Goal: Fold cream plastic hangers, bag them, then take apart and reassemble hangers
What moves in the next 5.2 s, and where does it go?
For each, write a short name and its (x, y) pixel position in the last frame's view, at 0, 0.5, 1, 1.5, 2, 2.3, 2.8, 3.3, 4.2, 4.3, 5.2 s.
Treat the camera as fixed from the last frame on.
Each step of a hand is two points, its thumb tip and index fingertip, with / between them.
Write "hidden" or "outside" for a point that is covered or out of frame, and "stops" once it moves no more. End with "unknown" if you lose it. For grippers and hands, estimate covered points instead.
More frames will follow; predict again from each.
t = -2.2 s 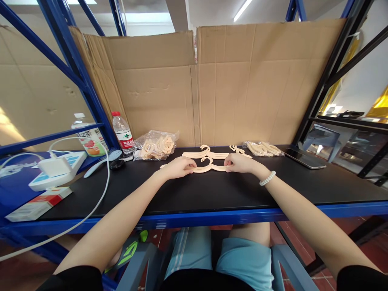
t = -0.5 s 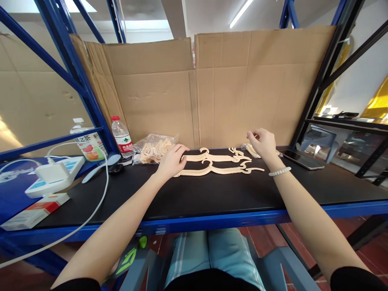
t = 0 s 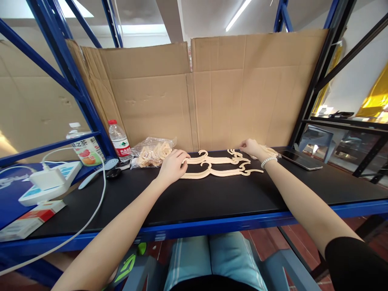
cream plastic hanger: (204, 158) (204, 158) (204, 158) (204, 158) (205, 158) (205, 158) (206, 156) (213, 141) (217, 147) (217, 148) (225, 151)
curved cream hanger end piece: hidden (235, 152) (240, 149) (196, 154) (183, 153) (183, 151) (179, 151) (172, 150) (175, 148) (176, 149) (183, 151)
left hand: (185, 160)/(190, 159) (193, 168)/(198, 168) (193, 168)/(198, 167) (204, 164)/(204, 159) (198, 161)/(194, 161) (196, 160)/(195, 160) (193, 157)/(190, 156) (185, 154)/(180, 155) (189, 156)/(186, 156) (191, 157)/(188, 157) (195, 162)/(191, 162)
right hand: (242, 149)/(239, 150) (239, 155)/(238, 156) (242, 147)/(243, 149) (214, 147)/(212, 150) (217, 159)/(216, 160) (218, 163)/(219, 163) (219, 159)/(219, 161) (226, 151)/(225, 149) (222, 155)/(223, 153) (220, 154)/(221, 152) (222, 152)/(228, 161)

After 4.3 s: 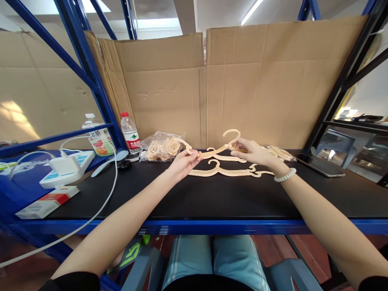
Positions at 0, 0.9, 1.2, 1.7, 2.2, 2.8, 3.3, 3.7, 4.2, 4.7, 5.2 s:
cream plastic hanger: (229, 145) (237, 149) (233, 152) (236, 148) (237, 147) (234, 150) (233, 151) (234, 150) (235, 149) (233, 151) (239, 142)
curved cream hanger end piece: (186, 145) (192, 147) (189, 153) (186, 149) (191, 141) (193, 143) (192, 147) (191, 146) (189, 146) (187, 145) (185, 152)
left hand: (200, 154)/(197, 154) (205, 159)/(201, 159) (204, 160)/(198, 159) (199, 155)/(194, 155) (202, 153)/(201, 153) (202, 157)/(200, 158) (203, 161)/(198, 160) (202, 160)/(196, 159) (201, 159)/(195, 158) (203, 158)/(195, 157) (201, 154)/(197, 154)
right hand: (231, 153)/(231, 151) (234, 151)/(240, 160) (231, 153)/(236, 163) (233, 150)/(237, 161) (233, 149)/(239, 161) (231, 151)/(235, 162) (230, 152)/(233, 162) (231, 152)/(229, 157) (231, 151)/(235, 162) (230, 152)/(234, 162) (233, 142)/(234, 143)

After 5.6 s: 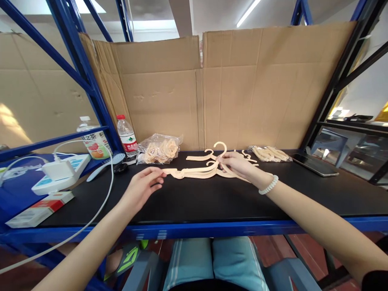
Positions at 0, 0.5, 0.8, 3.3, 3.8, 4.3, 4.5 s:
cream plastic hanger: (218, 161) (218, 169) (219, 176) (218, 172) stops
curved cream hanger end piece: (172, 172) (174, 177) (170, 183) (173, 174) stops
curved cream hanger end piece: hidden hidden hidden (245, 150) (248, 148) (227, 135) (213, 131)
left hand: (165, 172)/(163, 172) (163, 178)/(163, 181) (199, 190)/(198, 175) unknown
right hand: (218, 160)/(219, 162) (218, 169)/(220, 161) (226, 179)/(225, 168) (249, 156)/(247, 156) (252, 153)/(250, 153) (234, 140)/(234, 141) (222, 140)/(223, 141)

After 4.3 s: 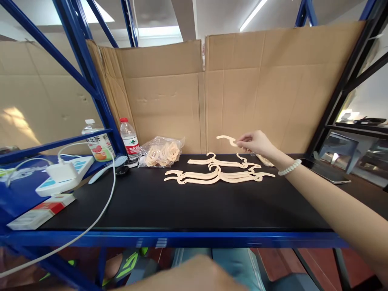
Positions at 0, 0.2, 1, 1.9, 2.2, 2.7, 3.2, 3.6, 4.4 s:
cream plastic hanger: (213, 161) (213, 161) (212, 161) (225, 152) (226, 156) (228, 161) (234, 166) (235, 169) (230, 174)
curved cream hanger end piece: (229, 140) (215, 135) (189, 156) (175, 159) (180, 162) (182, 165) (187, 166) (188, 167) (181, 167)
left hand: outside (226, 194)/(224, 180) (199, 161)/(194, 165) (187, 164)/(182, 166) (191, 168)/(186, 168) (193, 173)/(189, 173) (197, 176)/(194, 177) (195, 176)/(193, 176) (198, 175)/(190, 175)
right hand: (237, 144)/(236, 146) (224, 145)/(225, 146) (228, 163)/(226, 165) (238, 161)/(235, 161) (238, 163)/(237, 164) (232, 171)/(233, 169) (230, 171)/(231, 175) (231, 174)/(236, 180) (228, 177)/(227, 182)

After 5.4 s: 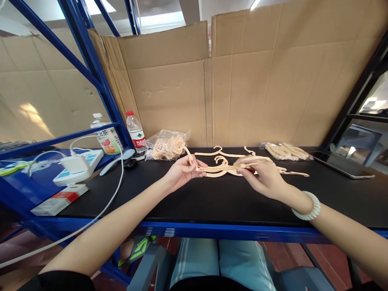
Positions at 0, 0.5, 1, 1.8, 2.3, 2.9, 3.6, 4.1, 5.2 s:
cream plastic hanger: (242, 166) (242, 167) (240, 166) (244, 156) (234, 159) (227, 168) (227, 174) (228, 172) (233, 168)
curved cream hanger end piece: (190, 156) (191, 154) (190, 155) (184, 159) (175, 167) (170, 178) (172, 175) (176, 171) (185, 166)
left hand: (201, 164)/(194, 167) (202, 167)/(195, 166) (202, 166)/(195, 166) (202, 161)/(196, 164) (206, 171)/(204, 167) (200, 179)/(198, 180) (199, 179)/(205, 178) (199, 176)/(210, 169) (202, 170)/(215, 166)
right hand: (240, 169)/(240, 175) (238, 170)/(238, 175) (238, 170)/(238, 174) (240, 158)/(243, 162) (232, 161)/(231, 161) (236, 177)/(229, 170) (234, 172)/(234, 160) (230, 177)/(229, 164) (237, 173)/(235, 160)

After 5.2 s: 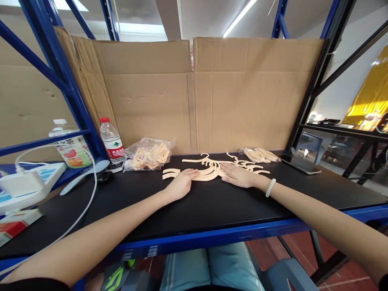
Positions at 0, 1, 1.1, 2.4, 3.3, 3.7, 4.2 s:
cream plastic hanger: (207, 159) (207, 159) (207, 159) (207, 160) (214, 151) (219, 153) (230, 162)
curved cream hanger end piece: (233, 157) (231, 156) (232, 156) (175, 154) (170, 163) (173, 164) (176, 164)
left hand: (188, 179)/(200, 174) (195, 182)/(206, 181) (196, 184)/(207, 183) (191, 161)/(186, 164) (184, 163)/(182, 165) (189, 169)/(187, 170) (192, 170)/(187, 172)
right hand: (221, 179)/(219, 166) (229, 158)/(233, 158) (229, 158)/(234, 159) (222, 163)/(220, 163) (233, 158)/(234, 158) (230, 164)/(226, 159) (225, 165)/(233, 175)

